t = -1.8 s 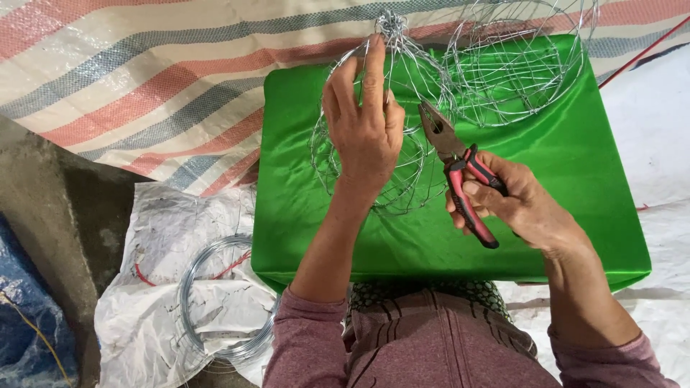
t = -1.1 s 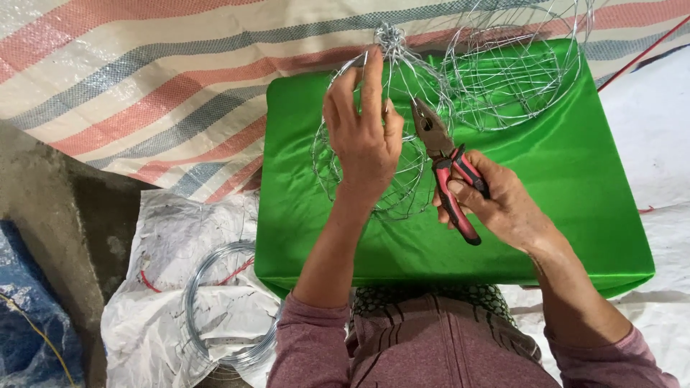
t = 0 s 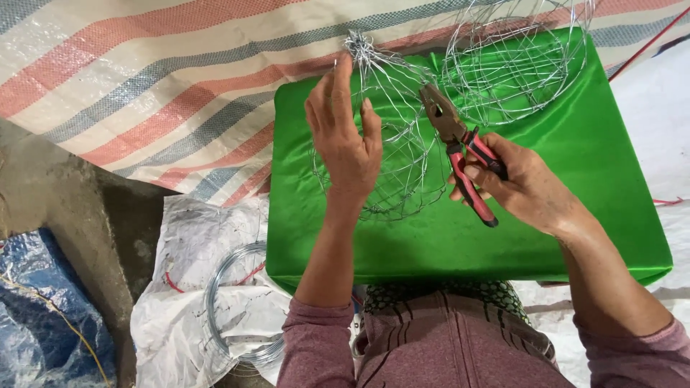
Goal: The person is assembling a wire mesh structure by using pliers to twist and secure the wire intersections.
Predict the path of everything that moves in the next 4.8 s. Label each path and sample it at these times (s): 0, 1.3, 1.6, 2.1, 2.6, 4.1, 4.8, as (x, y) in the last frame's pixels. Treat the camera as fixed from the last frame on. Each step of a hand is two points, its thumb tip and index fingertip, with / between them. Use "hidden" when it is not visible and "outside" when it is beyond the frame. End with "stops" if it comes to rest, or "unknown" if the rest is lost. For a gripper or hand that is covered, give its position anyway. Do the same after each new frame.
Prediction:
red and black handled pliers: (459, 145) (490, 146) (473, 161) (472, 164) (465, 164) stops
wire cage with twisted top knot: (379, 135) (345, 119) (381, 134) stops
left hand: (362, 94)/(344, 64) (331, 80)/(308, 48) (363, 93)/(353, 59) (369, 136)/(353, 118) (406, 149)/(397, 152) (411, 151)/(396, 160) (410, 153)/(399, 161)
right hand: (467, 170)/(459, 167) (503, 179)/(506, 164) (492, 191)/(501, 178) (492, 187)/(502, 181) (483, 177)/(496, 182) (477, 188)/(497, 184) (479, 192)/(479, 173)

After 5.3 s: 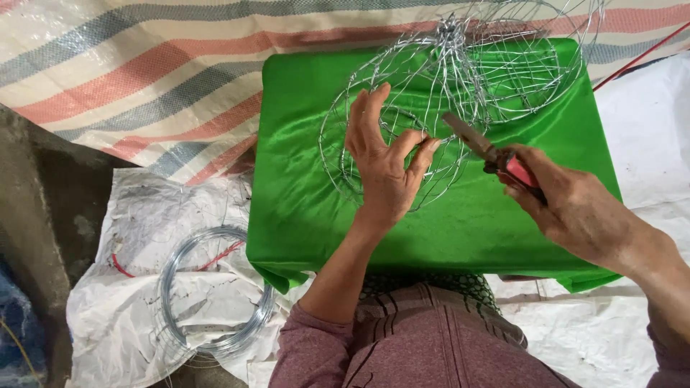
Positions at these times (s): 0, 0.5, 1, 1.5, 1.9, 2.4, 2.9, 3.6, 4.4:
red and black handled pliers: (493, 157) (518, 177) (512, 152) (497, 145) (494, 143) (500, 147) (507, 159) (499, 159) (504, 133)
wire cage with twisted top knot: (404, 116) (410, 122) (416, 121) (419, 116) (418, 115) (419, 115) (419, 112) (419, 114) (416, 117)
left hand: (437, 136)/(423, 144) (438, 135)/(424, 132) (450, 123)/(422, 111) (443, 119)/(429, 116) (439, 120)/(429, 126) (441, 121)/(429, 130) (438, 120)/(428, 132) (437, 123)/(427, 136) (437, 122)/(422, 130)
right hand: (511, 195)/(506, 158) (528, 216)/(513, 212) (525, 185)/(527, 156) (511, 170)/(514, 143) (509, 170)/(510, 147) (514, 182)/(505, 155) (519, 179)/(522, 153) (514, 180)/(514, 157) (522, 148)/(525, 127)

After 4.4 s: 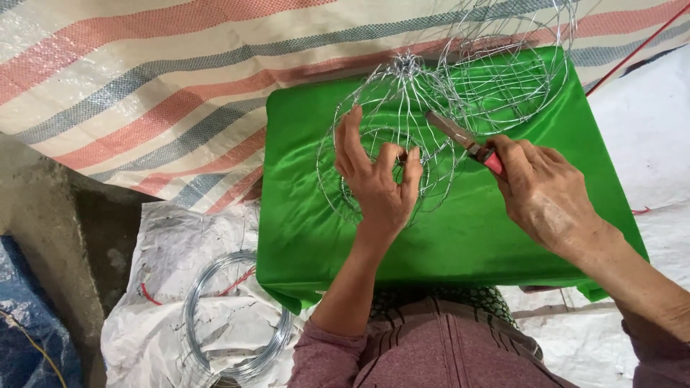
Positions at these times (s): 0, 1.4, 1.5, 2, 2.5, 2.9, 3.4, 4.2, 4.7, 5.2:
red and black handled pliers: (477, 150) (468, 156) (469, 159) (464, 143) (468, 145) (463, 135) (476, 138) (490, 169) (478, 196) (479, 162)
left hand: (409, 145)/(399, 153) (409, 142)/(400, 156) (408, 142)/(401, 154) (409, 142)/(399, 156) (408, 143)/(400, 157) (410, 144)/(400, 158) (409, 144)/(399, 156) (418, 118)/(370, 83) (418, 109)/(363, 73) (412, 108)/(370, 77)
right hand: (495, 162)/(494, 143) (477, 181)/(479, 172) (476, 183)/(472, 175) (475, 173)/(473, 150) (475, 172)/(475, 163) (472, 162)/(473, 147) (484, 168)/(482, 153) (492, 196)/(495, 178) (483, 221)/(474, 212) (491, 183)/(493, 166)

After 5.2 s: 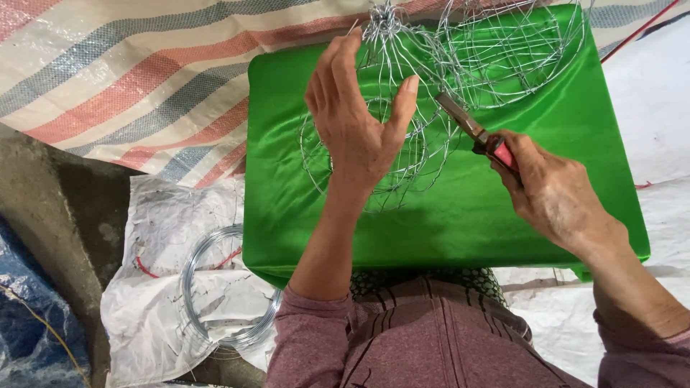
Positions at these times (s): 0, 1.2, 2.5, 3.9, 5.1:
red and black handled pliers: (484, 140) (479, 130) (502, 140) (475, 155) (478, 158)
wire cage with twisted top knot: (381, 113) (380, 118) (381, 118) (372, 115) (341, 94)
left hand: (411, 78)/(361, 38) (409, 80)/(357, 39) (404, 91)/(359, 43) (387, 114)/(329, 75) (306, 99)/(270, 36)
right hand: (497, 163)/(500, 144) (494, 161)/(483, 126) (501, 163)/(496, 162) (471, 171)/(466, 157) (475, 175)/(472, 160)

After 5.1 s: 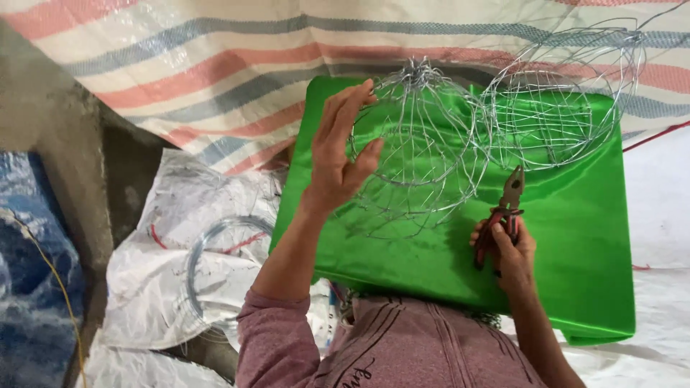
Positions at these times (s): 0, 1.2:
wire cage with twisted top knot: (415, 145) (406, 163)
left hand: (384, 143)/(370, 88) (414, 166)/(378, 102)

